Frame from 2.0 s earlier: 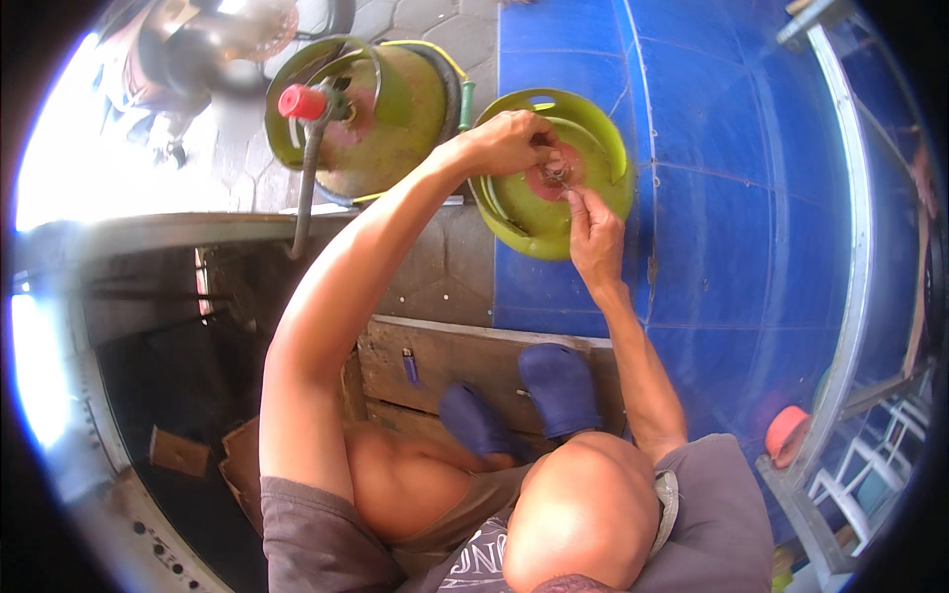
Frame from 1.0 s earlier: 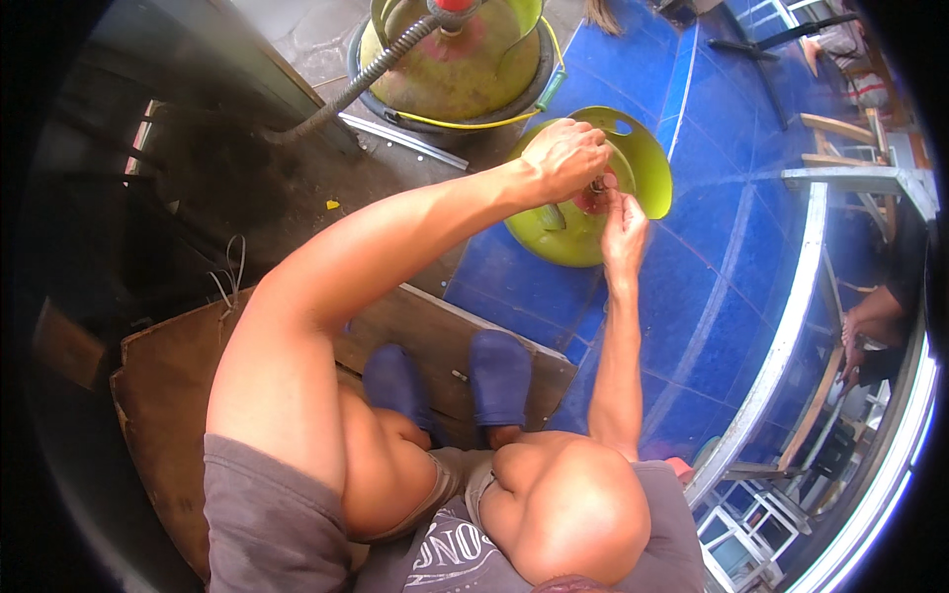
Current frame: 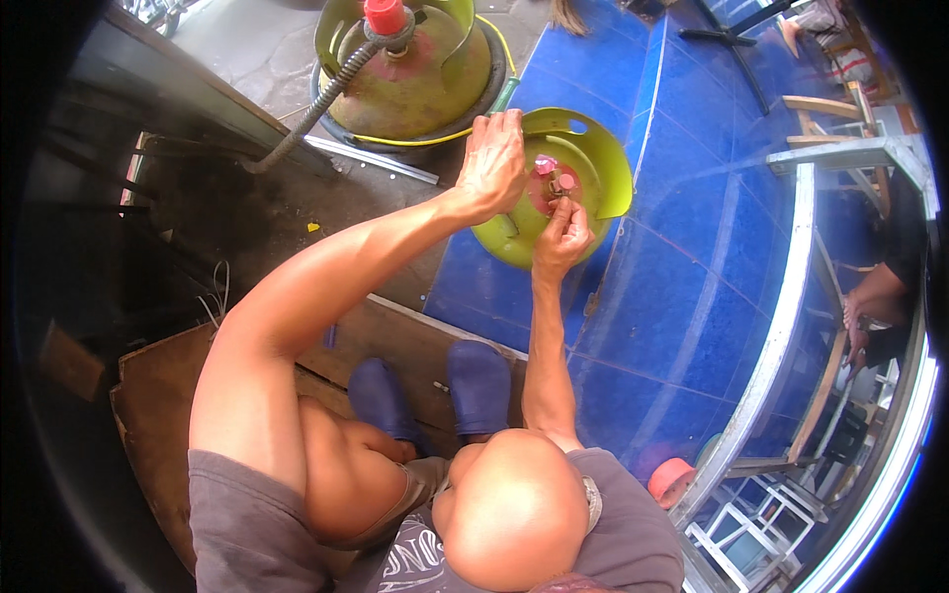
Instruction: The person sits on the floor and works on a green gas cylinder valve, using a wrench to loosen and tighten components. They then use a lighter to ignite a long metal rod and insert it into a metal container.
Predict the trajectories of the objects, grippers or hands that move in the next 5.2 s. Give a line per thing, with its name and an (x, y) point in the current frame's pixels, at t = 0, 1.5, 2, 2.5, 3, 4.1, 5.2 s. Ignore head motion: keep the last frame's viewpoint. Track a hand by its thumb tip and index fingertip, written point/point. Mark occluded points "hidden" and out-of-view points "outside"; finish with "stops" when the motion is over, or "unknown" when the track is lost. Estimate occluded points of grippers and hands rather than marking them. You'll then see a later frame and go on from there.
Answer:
thin metal pick tool: (560, 197) hidden hidden (577, 225) (544, 231) hidden (560, 198)
left hand: (513, 155)/(515, 116) (525, 155)/(522, 120) (533, 160)/(523, 125) (553, 207)/(560, 201) (543, 188)/(551, 182) stops
right hand: (565, 198)/(554, 205) (581, 187)/(559, 201) (573, 186)/(579, 203) (582, 227)/(575, 230) (550, 234)/(541, 241) (545, 199)/(532, 202) (560, 211)/(561, 201)

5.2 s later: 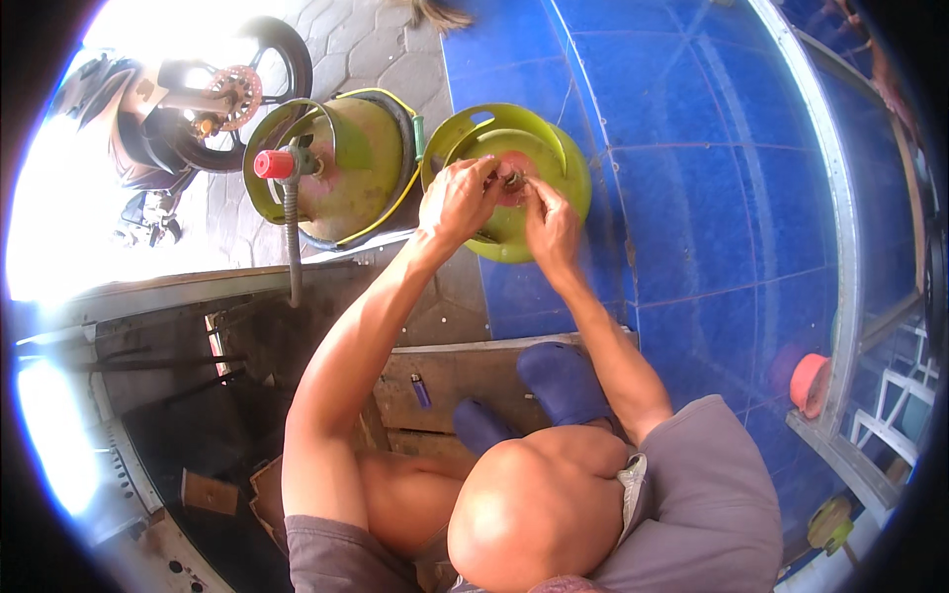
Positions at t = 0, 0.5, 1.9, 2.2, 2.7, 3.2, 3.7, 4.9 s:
small pink valve cap: (513, 161) (513, 161) (513, 161) (513, 161) (513, 161) (526, 153) hidden (540, 284)
thin metal pick tool: (523, 178) (522, 173) (520, 171) (527, 171) (522, 178) hidden hidden (566, 208)
left hand: (500, 179)/(497, 168) (502, 173)/(495, 158) (502, 173)/(493, 170) (484, 166)/(481, 156) (460, 163)/(441, 145) (462, 166)/(447, 150) (481, 167)/(448, 150) (458, 179)/(423, 156)
right hand: (529, 190)/(528, 179) (530, 182)/(526, 174) (525, 174)/(525, 170) (531, 179)/(530, 178) (526, 182)/(530, 178) (524, 168)/(525, 176) (516, 154)/(526, 165) (578, 214)/(569, 209)

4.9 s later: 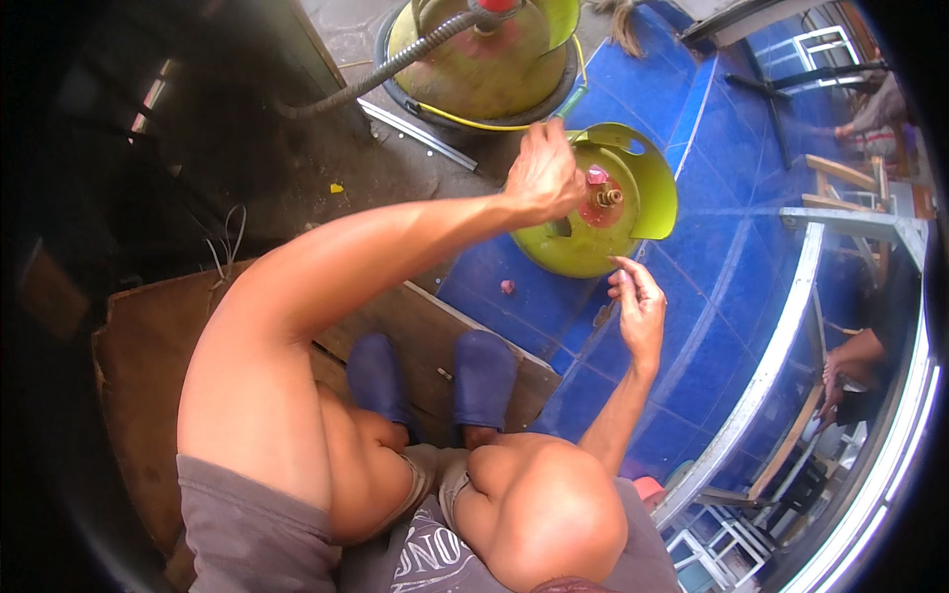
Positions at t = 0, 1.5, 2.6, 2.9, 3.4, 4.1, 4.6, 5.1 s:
bright green gas cylinder: (593, 203) (574, 208) (584, 198) (583, 218) (560, 209) stops
left hand: (572, 168)/(560, 121) (604, 182)/(569, 147) (553, 166)/(550, 142) (575, 153)/(577, 147) (572, 38)/outside (509, 13)/outside (512, 21)/outside (513, 16)/outside

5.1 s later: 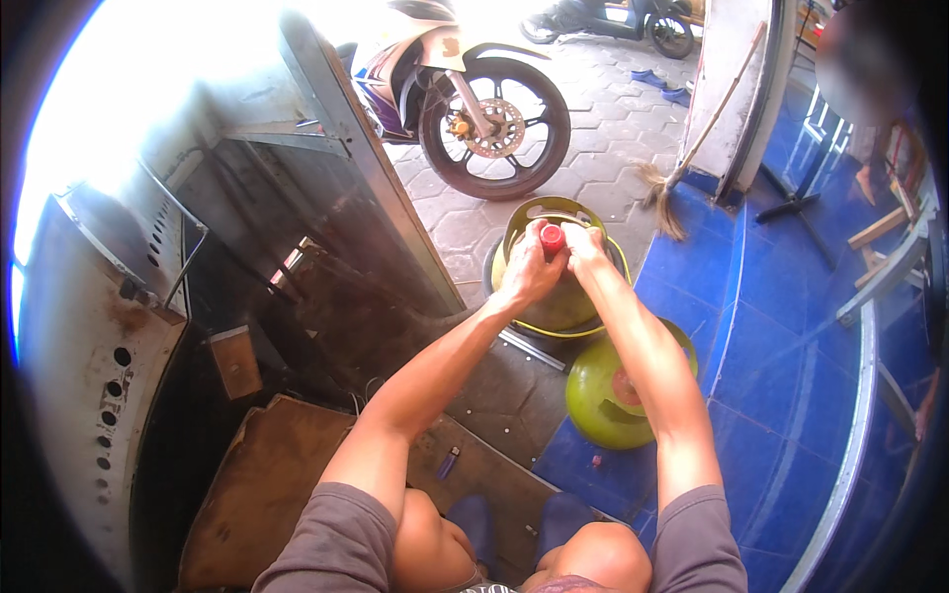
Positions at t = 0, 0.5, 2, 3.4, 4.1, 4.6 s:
red-capped gas regulator with hose: (552, 239) (530, 211) (654, 369) (658, 366) (653, 367) (654, 339)
left hand: (569, 249)/(545, 225) (564, 235)/(544, 219) (655, 401)/(642, 377) (662, 391)/(646, 372) (658, 393)/(648, 370) (668, 361)/(652, 340)
right hand: (564, 224)/(561, 225) (556, 204)/(554, 197) (673, 377)/(670, 363) (656, 365)/(664, 371) (672, 373)/(670, 369) (686, 340)/(687, 342)

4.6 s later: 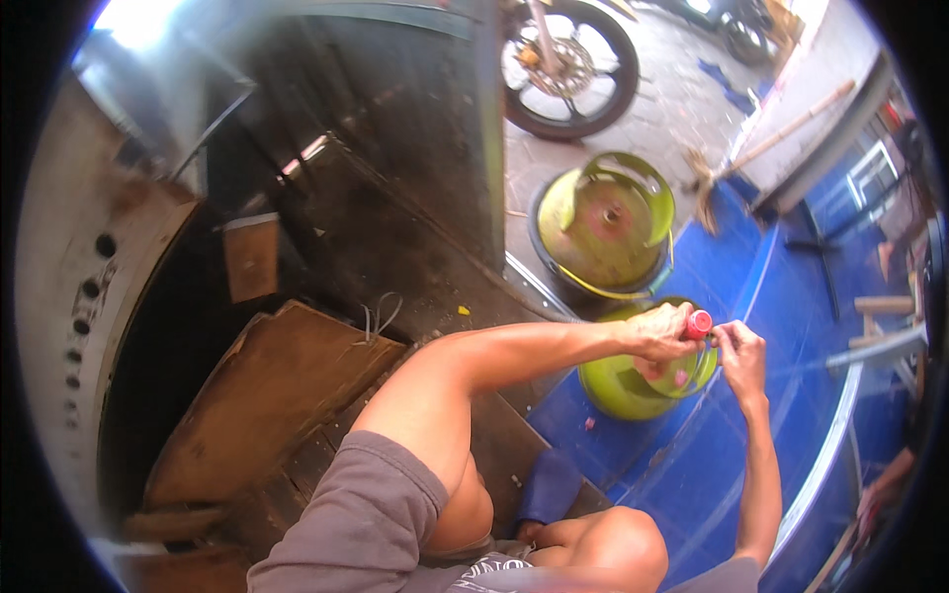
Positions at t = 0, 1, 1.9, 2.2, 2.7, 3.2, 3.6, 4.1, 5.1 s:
red-capped gas regulator with hose: (697, 323) (596, 343) (552, 364) stops
thin metal pick tool: hidden hidden (673, 359) (669, 359) (672, 359) (673, 356) (674, 353) (675, 349) (668, 337)
left hand: (698, 348)/(684, 322) (602, 361)/(587, 334) (555, 373)/(551, 351) (596, 341)/(595, 324) (655, 368)/(668, 355) (660, 361)/(665, 352) (662, 360)/(665, 349) (666, 355)/(665, 348) (665, 352)/(662, 345)
right hand: (717, 333)/(717, 336) outside (678, 366)/(679, 365) (674, 362)/(676, 361) (676, 361)/(678, 361) (669, 353)/(675, 353) (671, 346)/(677, 352) (688, 344)/(680, 345) (676, 318)/(674, 326)

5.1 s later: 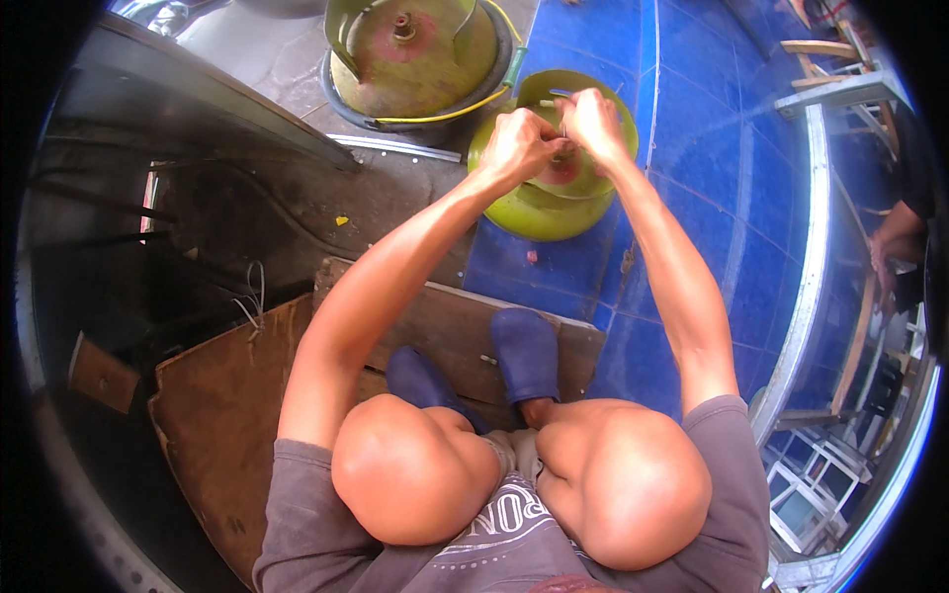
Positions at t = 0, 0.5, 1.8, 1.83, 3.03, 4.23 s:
thin metal pick tool: (564, 126) hidden (514, 102) (510, 99) (422, 22) hidden
right hand: (561, 101)/(565, 111) (583, 89)/(582, 102) (545, 99)/(540, 96) (540, 100)/(535, 95) (445, 36)/(433, 18) outside

